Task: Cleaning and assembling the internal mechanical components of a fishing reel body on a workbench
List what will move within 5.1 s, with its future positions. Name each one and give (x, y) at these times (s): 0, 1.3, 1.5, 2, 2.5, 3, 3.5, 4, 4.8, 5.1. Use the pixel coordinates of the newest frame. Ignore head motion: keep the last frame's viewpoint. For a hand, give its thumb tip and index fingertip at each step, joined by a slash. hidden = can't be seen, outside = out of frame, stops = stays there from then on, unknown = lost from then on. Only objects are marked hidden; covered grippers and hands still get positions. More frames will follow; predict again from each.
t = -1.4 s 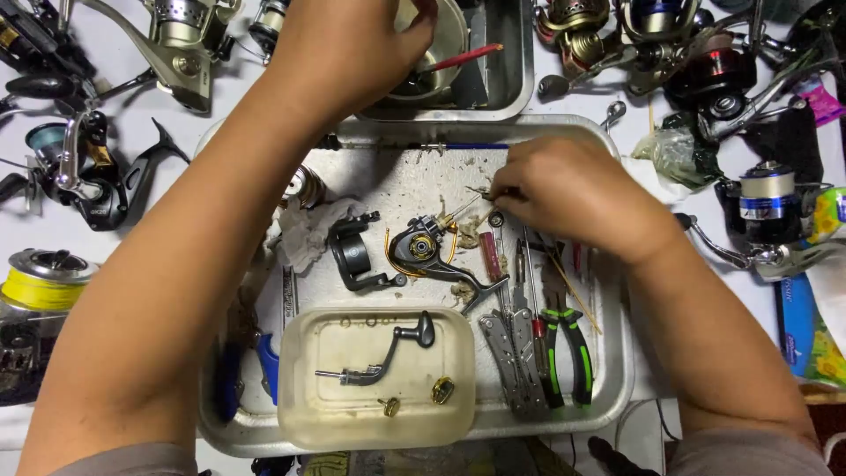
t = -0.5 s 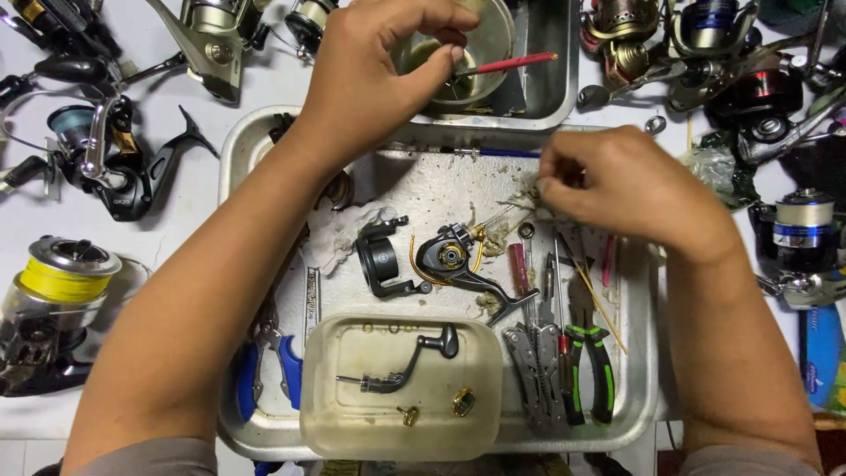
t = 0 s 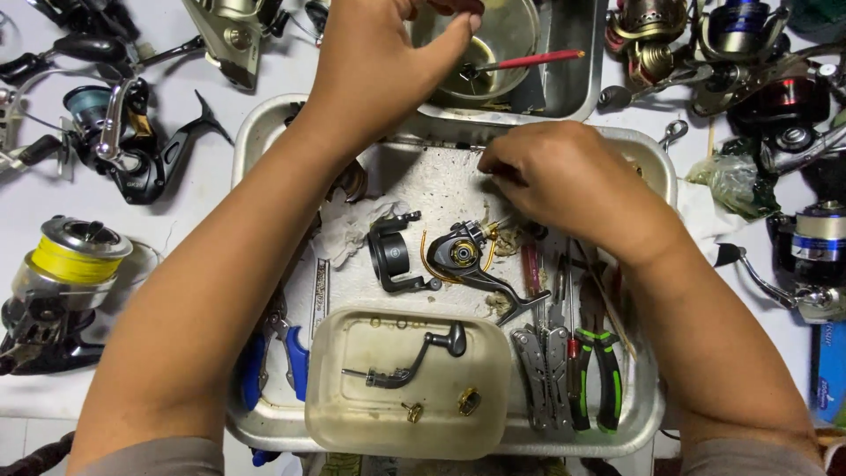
tiny metal reel part: hidden (500, 93) (486, 139) (480, 167) (480, 156) hidden hidden hidden hidden hidden
left hand: (469, 20)/(473, 18) (499, 105)/outside (481, 140)/outside (481, 170)/(488, 10) (449, 178)/(452, 159) (444, 193)/(438, 200) (441, 194)/(436, 198) (443, 197)/(435, 197) stops
right hand: (487, 186)/(485, 175) (506, 107)/(506, 86) (488, 150)/(486, 128) (481, 171)/(481, 156) (492, 164)/(488, 157) (471, 185)/(469, 176) (467, 191)/(471, 184) (465, 192)/(472, 189) (464, 190)/(471, 186) (476, 175)/(476, 170)

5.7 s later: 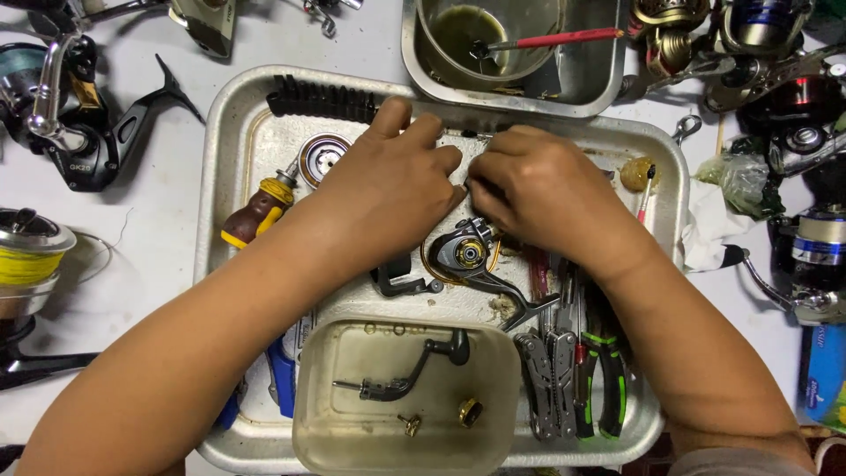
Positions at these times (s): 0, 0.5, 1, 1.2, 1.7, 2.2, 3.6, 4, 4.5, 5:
left hand: (431, 198)/(430, 202) (428, 194)/(430, 200) (431, 193)/(431, 200) (434, 197)/(433, 203) (445, 202)/(439, 200) (449, 199)/(438, 200) (452, 198)/(437, 199) (445, 195)/(440, 199) stops
right hand: (477, 177)/(485, 180) (476, 179)/(494, 185) (476, 179)/(500, 189) (475, 177)/(488, 179) (485, 189)/(476, 183) (494, 174)/(504, 182) (478, 179)/(505, 191) (483, 175)/(481, 175) (488, 186)/(479, 180) (485, 172)/(496, 183)

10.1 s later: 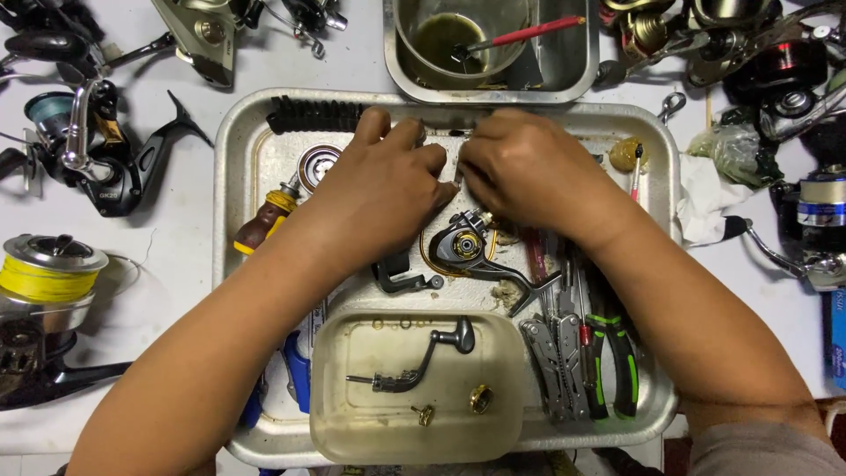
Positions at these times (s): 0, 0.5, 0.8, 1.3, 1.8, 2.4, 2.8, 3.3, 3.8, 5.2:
tiny metal reel part: hidden hidden hidden (536, 111) (491, 136) hidden hidden hidden hidden hidden
right hand: (467, 176)/(475, 168) (473, 164)/(479, 163) (474, 157)/(478, 154) (538, 109)/(518, 120) (499, 134)/(485, 132) (471, 172)/(476, 169) (463, 169)/(476, 171) (462, 174)/(475, 171) (467, 168)/(477, 169) (464, 175)/(477, 172)

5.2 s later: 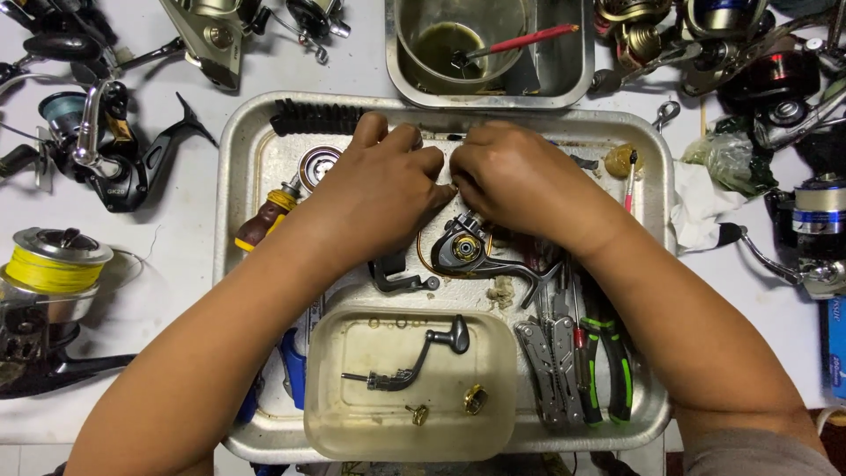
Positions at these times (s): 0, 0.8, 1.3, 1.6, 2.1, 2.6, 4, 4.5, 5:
dirty crumpled tissue scrap: hidden (533, 193) (533, 193) (533, 193) (551, 199) (569, 142) hidden hidden (571, 218)
left hand: (441, 195)/(431, 201) (434, 209)/(430, 207) (439, 190)/(453, 180) (505, 187)/(502, 184) (549, 188)/(546, 185) (658, 119)/(650, 104) (566, 236)/(567, 236) (569, 228)/(567, 235) (578, 209)/(588, 202)
right hand: (461, 178)/(473, 176) (533, 143)/(524, 143) (636, 149)/(630, 153) (647, 144)/(640, 150) (662, 135)/(657, 131) (644, 93)/(641, 96) unknown

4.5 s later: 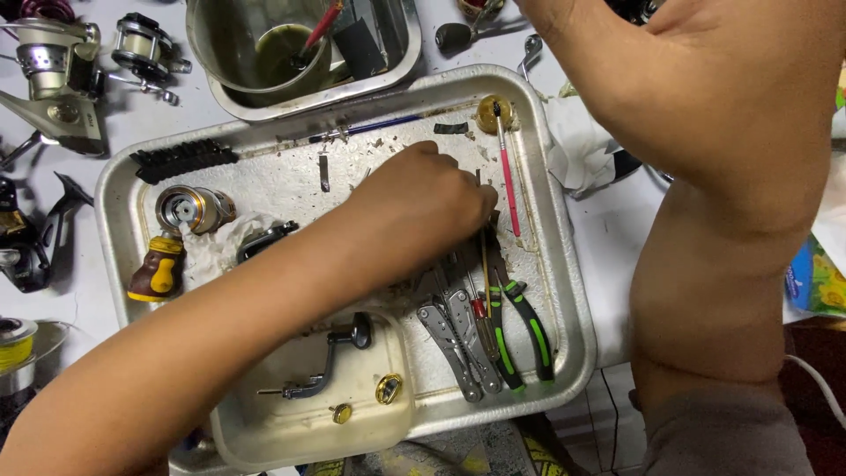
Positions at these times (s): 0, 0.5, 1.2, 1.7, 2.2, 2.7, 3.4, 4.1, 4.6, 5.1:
dirty crumpled tissue scrap: hidden (433, 200) (399, 215) (399, 215) (399, 215) (399, 215) hidden hidden hidden hidden
left hand: (447, 208)/(443, 217) (409, 197)/(429, 184) (286, 179)/(284, 180) (286, 198)/(283, 200) (291, 224)/(286, 224) (279, 220)/(282, 213) (285, 219)/(284, 219) (284, 224)/(284, 220) (288, 223)/(277, 224) (290, 219)/(277, 219)

